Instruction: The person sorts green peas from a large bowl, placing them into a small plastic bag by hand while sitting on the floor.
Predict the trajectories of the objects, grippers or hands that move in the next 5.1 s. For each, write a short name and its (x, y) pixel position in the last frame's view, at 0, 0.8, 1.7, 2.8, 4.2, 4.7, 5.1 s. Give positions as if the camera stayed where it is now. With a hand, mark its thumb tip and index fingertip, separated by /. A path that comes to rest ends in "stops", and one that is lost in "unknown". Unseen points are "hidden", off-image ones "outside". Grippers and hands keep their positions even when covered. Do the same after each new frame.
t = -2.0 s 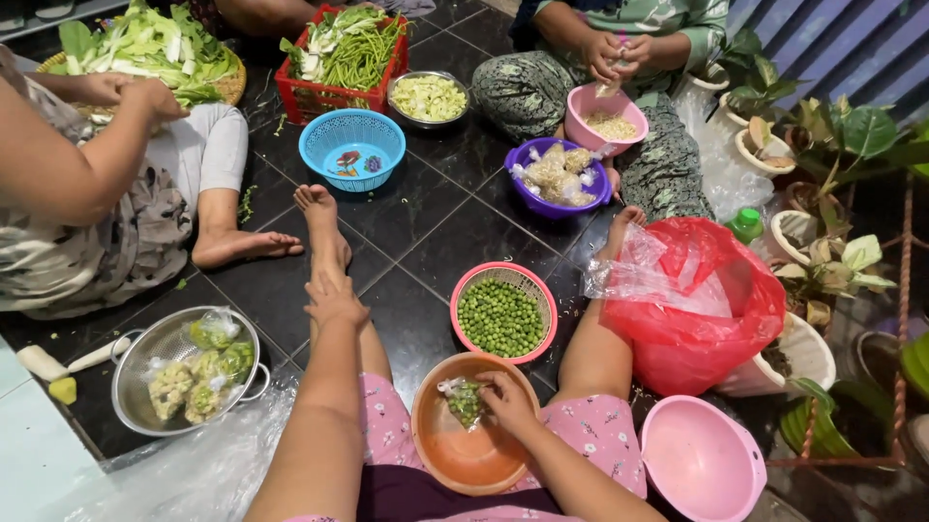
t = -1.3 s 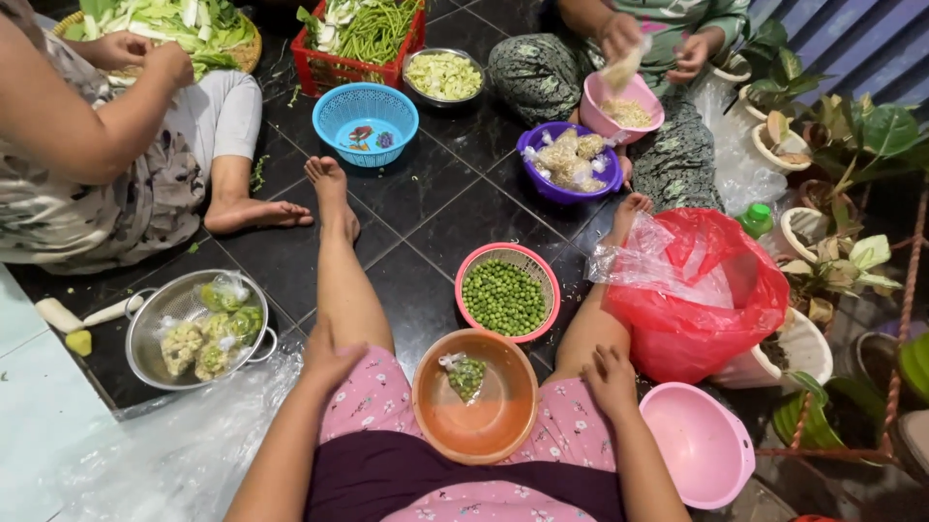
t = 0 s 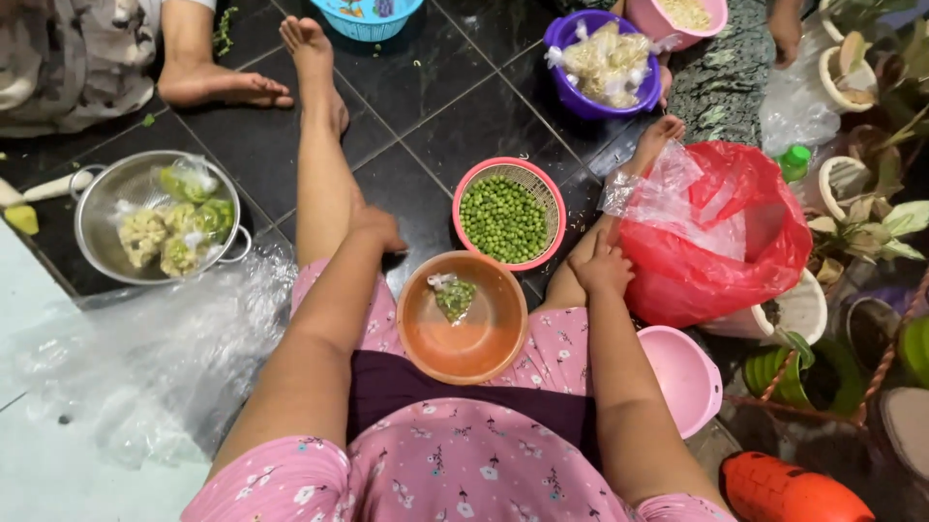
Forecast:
small clear plastic bag: hidden hidden hidden hidden (210, 259) (432, 264) (458, 266)
left hand: (406, 248)/(392, 222) (369, 177)/(317, 144) (386, 93)/(371, 78) (396, 292)/(375, 250) (199, 275)/(200, 280) (459, 272)/(463, 267) (478, 290)/(462, 254)
right hand: (573, 254)/(602, 231) (572, 254)/(603, 231) (573, 264)/(604, 242) (570, 255)/(591, 241) (573, 258)/(593, 237) (494, 267)/(502, 227) (474, 275)/(474, 266)

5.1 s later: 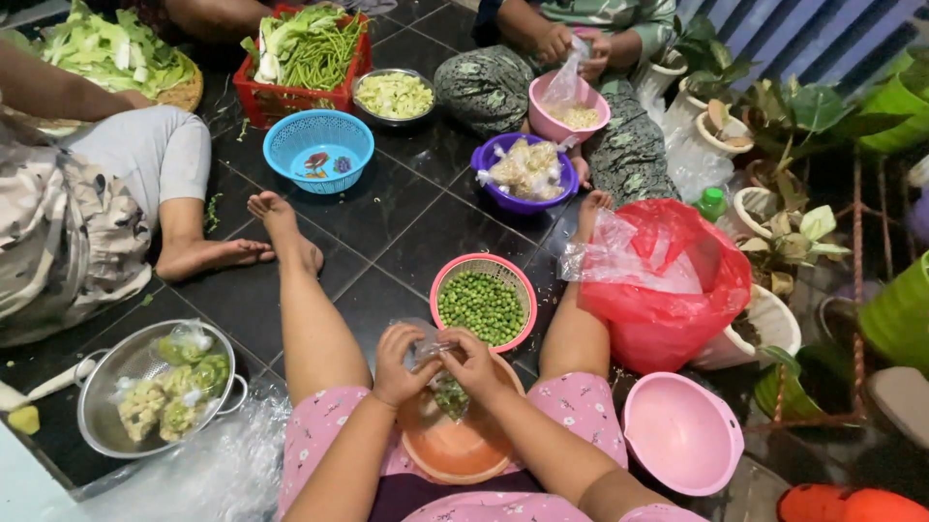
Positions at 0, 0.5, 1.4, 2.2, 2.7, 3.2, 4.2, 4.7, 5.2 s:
small clear plastic bag: (422, 345) (428, 338) (430, 350) (407, 334) (421, 335) (422, 330) (432, 332) (422, 344) (400, 329)
left hand: (443, 362)/(423, 334) (425, 355)/(422, 354) (425, 345)/(419, 343) (295, 321)/(316, 338) (363, 197)/(340, 178) (284, 254)/(298, 243) (425, 353)/(422, 346) (435, 372)/(441, 369) (400, 354)/(396, 327)
right hand: (439, 351)/(437, 343) (439, 353)/(440, 341) (442, 344)/(440, 338) (437, 342)/(438, 334) (462, 350)/(458, 342) (463, 345)/(459, 336) (444, 350)/(455, 335) (461, 350)/(459, 338) (452, 314)/(468, 290)

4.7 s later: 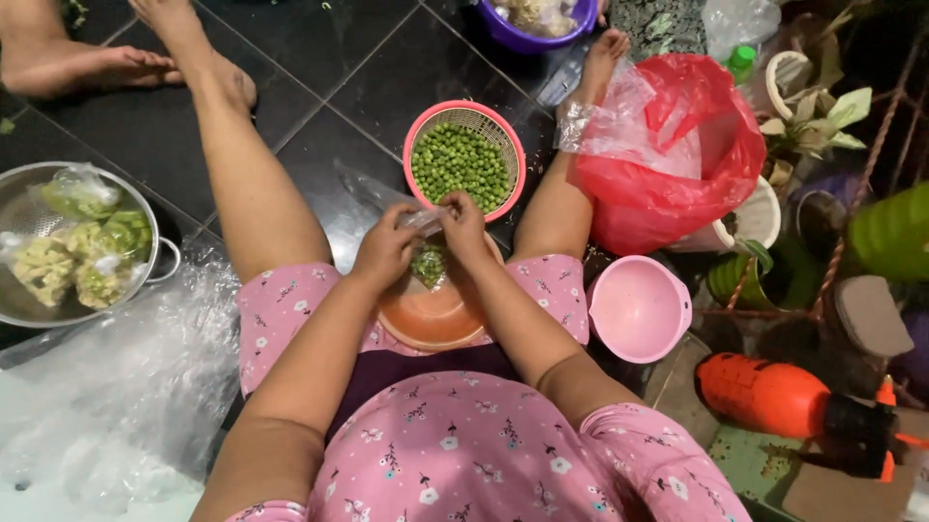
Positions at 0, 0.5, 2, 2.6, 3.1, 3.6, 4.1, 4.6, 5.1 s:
small clear plastic bag: (395, 206) (369, 188) (359, 167) (364, 172) (392, 168) (430, 165) (488, 164) (479, 174) (416, 220)
handful of green peas: hidden hidden (472, 173) (476, 176) (457, 170) (512, 142) (509, 164) hidden hidden
left hand: (410, 240)/(417, 238) (369, 217)/(364, 186) (376, 198)/(372, 167) (366, 207)/(361, 175) (406, 201)/(402, 168) (476, 179)/(481, 144) (484, 194)/(485, 152) (471, 199)/(472, 154) (397, 248)/(406, 203)
right hand: (438, 214)/(437, 200) (429, 169)/(449, 139) (479, 148)/(472, 150) (503, 156)/(484, 154) (484, 148)/(460, 144) (552, 128)/(528, 116) (548, 144)/(527, 134) (528, 160)/(506, 156) (510, 135)/(501, 134)

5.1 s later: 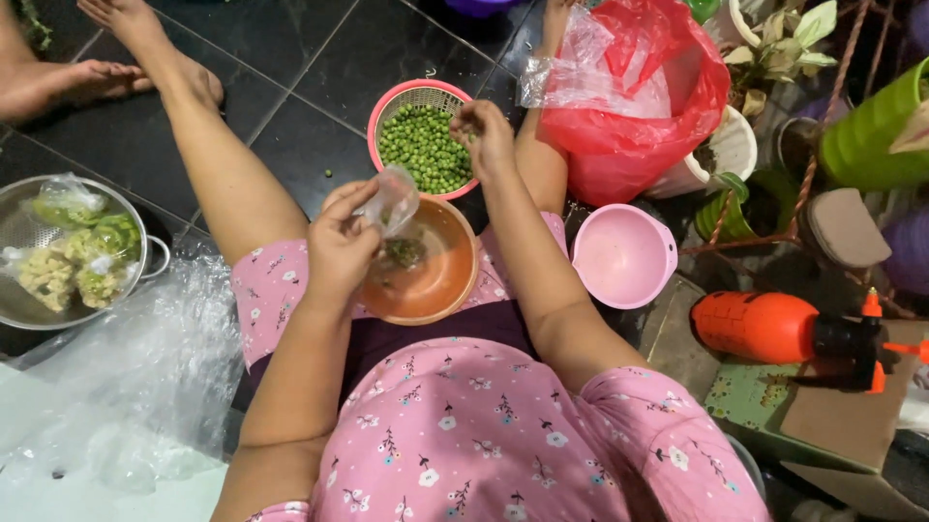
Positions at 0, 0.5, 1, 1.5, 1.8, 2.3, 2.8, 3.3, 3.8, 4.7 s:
small clear plastic bag: (389, 203) (369, 241) (377, 226) (400, 233) (401, 230) (404, 235) (400, 234) (397, 230) (397, 231) (396, 246)
handful of green peas: hidden hidden hidden (449, 137) (420, 185) (415, 214) hidden hidden hidden hidden
handful of green peas: hidden hidden hidden hidden hidden hidden hidden hidden (426, 138) (406, 196)
left hand: (375, 233)/(376, 187) (356, 268)/(359, 220) (365, 256)/(364, 207) (384, 257)/(383, 212) (394, 254)/(390, 211) (396, 255)/(390, 211) (386, 256)/(380, 214) (386, 250)/(386, 210) (383, 251)/(389, 215) (394, 254)/(385, 215)
right hand: (478, 109)/(468, 109) (397, 173)/(409, 151) (430, 114)/(433, 116) (465, 112)/(451, 115) (438, 154)/(422, 157) (436, 187)/(408, 200) (408, 132)/(414, 117) (399, 155)/(408, 144) (422, 108)/(424, 113) (382, 191)/(393, 196)

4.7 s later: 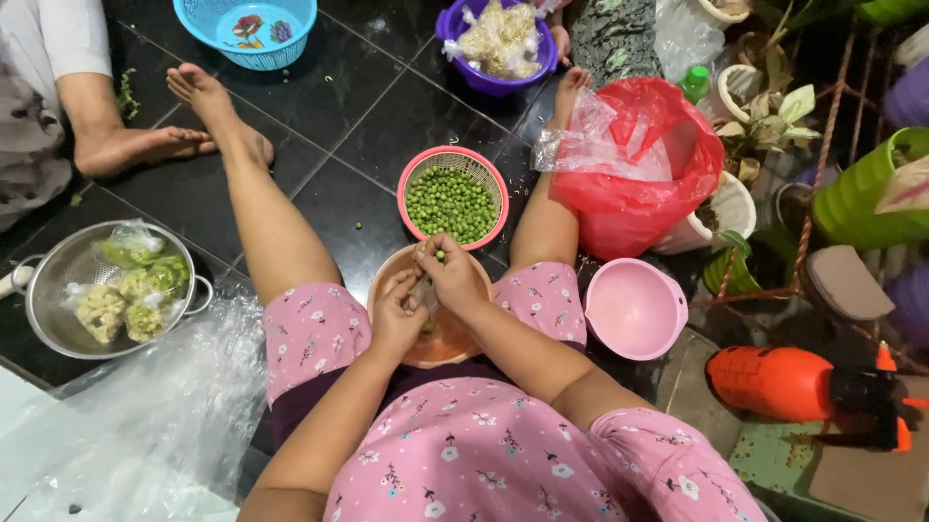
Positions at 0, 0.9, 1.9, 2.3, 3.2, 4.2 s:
small clear plastic bag: (425, 302) (424, 310) (422, 310) (426, 311) (431, 314) (425, 324)
handful of green peas: (438, 257) (428, 283) hidden hidden hidden hidden
left hand: (423, 310)/(416, 273) (421, 309)/(412, 275) (410, 308)/(405, 277) (428, 318)/(424, 307) (412, 320)/(407, 289) (418, 326)/(422, 292)
right hand: (417, 252)/(427, 256) (424, 284)/(423, 290) (431, 298)/(425, 286) (434, 299)/(429, 278) (442, 298)/(441, 289) (428, 308)/(429, 290)

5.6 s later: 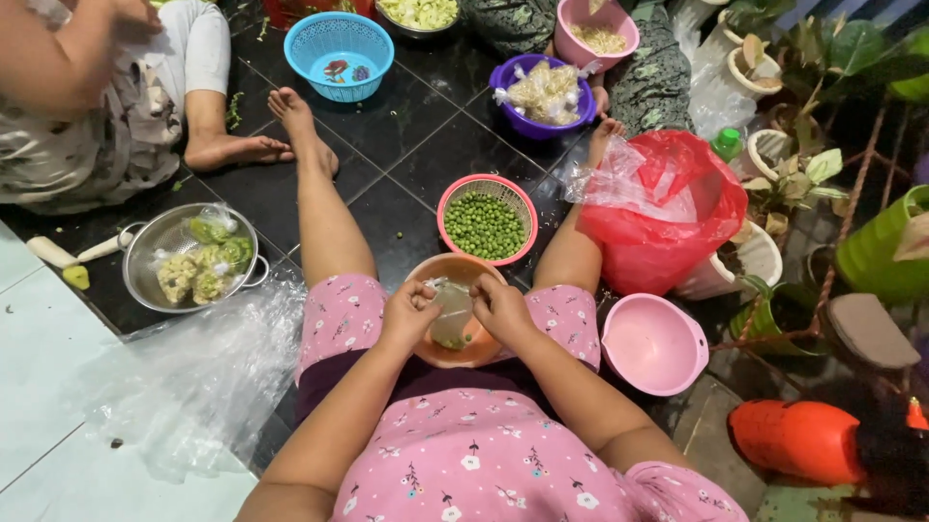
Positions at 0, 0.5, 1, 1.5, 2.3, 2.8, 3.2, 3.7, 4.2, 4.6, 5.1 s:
small clear plastic bag: (450, 315) (451, 300) (453, 311) (460, 333) (496, 294) (469, 322) (485, 316) (466, 278) (448, 297) (467, 327) (455, 305)
left hand: (438, 308)/(428, 296) (458, 319)/(458, 306) (422, 298)/(417, 288) (467, 369)/(476, 324) (460, 351)/(459, 364) (458, 342)/(456, 338) (462, 337)/(459, 339) (465, 262)/(462, 263) (448, 287)/(447, 287) (452, 317)/(464, 311) (462, 336)/(452, 311)
right hand: (476, 304)/(471, 296) (439, 329)/(435, 296) (453, 295)/(451, 294) (445, 345)/(430, 343) (456, 349)/(440, 325) (498, 335)/(500, 320) (535, 312)/(527, 293) (425, 313)/(421, 314) (456, 287)/(459, 288) (473, 310)/(480, 302) (461, 294)/(467, 289)

